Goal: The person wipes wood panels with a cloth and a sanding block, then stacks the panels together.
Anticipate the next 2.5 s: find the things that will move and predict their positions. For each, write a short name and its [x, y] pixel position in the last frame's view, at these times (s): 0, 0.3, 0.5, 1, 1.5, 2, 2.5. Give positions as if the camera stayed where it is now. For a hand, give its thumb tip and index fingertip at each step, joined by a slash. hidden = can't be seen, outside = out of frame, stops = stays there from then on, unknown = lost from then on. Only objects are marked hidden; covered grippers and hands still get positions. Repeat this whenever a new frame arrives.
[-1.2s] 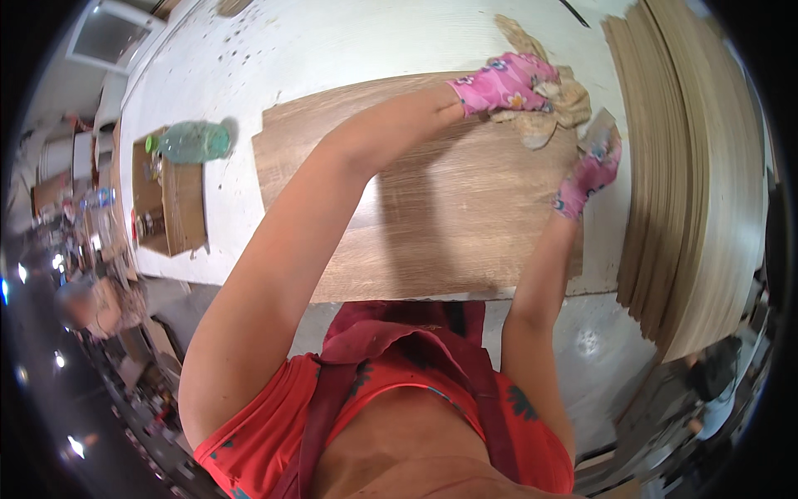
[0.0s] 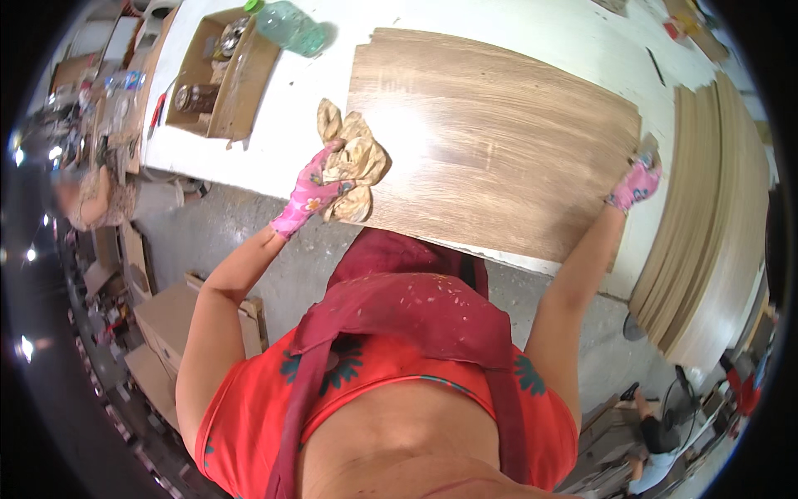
wood-grain panel: [489, 147] [480, 151] [475, 164] [466, 179] [493, 139] [508, 124] [484, 165]
crumpled beige cloth: [353, 157] [346, 113] [342, 119] [343, 111] [291, 75] [273, 61] [315, 159]
sanding block: [648, 150] [628, 177] [611, 241] [587, 282] [646, 292] [725, 297] [635, 285]
left hand: [348, 180]/[335, 139] [342, 108]/[339, 96] [340, 115]/[335, 98] [341, 110]/[340, 96] [275, 73]/[280, 62] [289, 74]/[279, 61] [310, 159]/[304, 145]
right hand: [645, 148]/[649, 148] [624, 180]/[638, 185] [611, 245]/[622, 241] [580, 287]/[594, 284] [648, 310]/[649, 286] [724, 329]/[732, 287] [640, 294]/[644, 283]

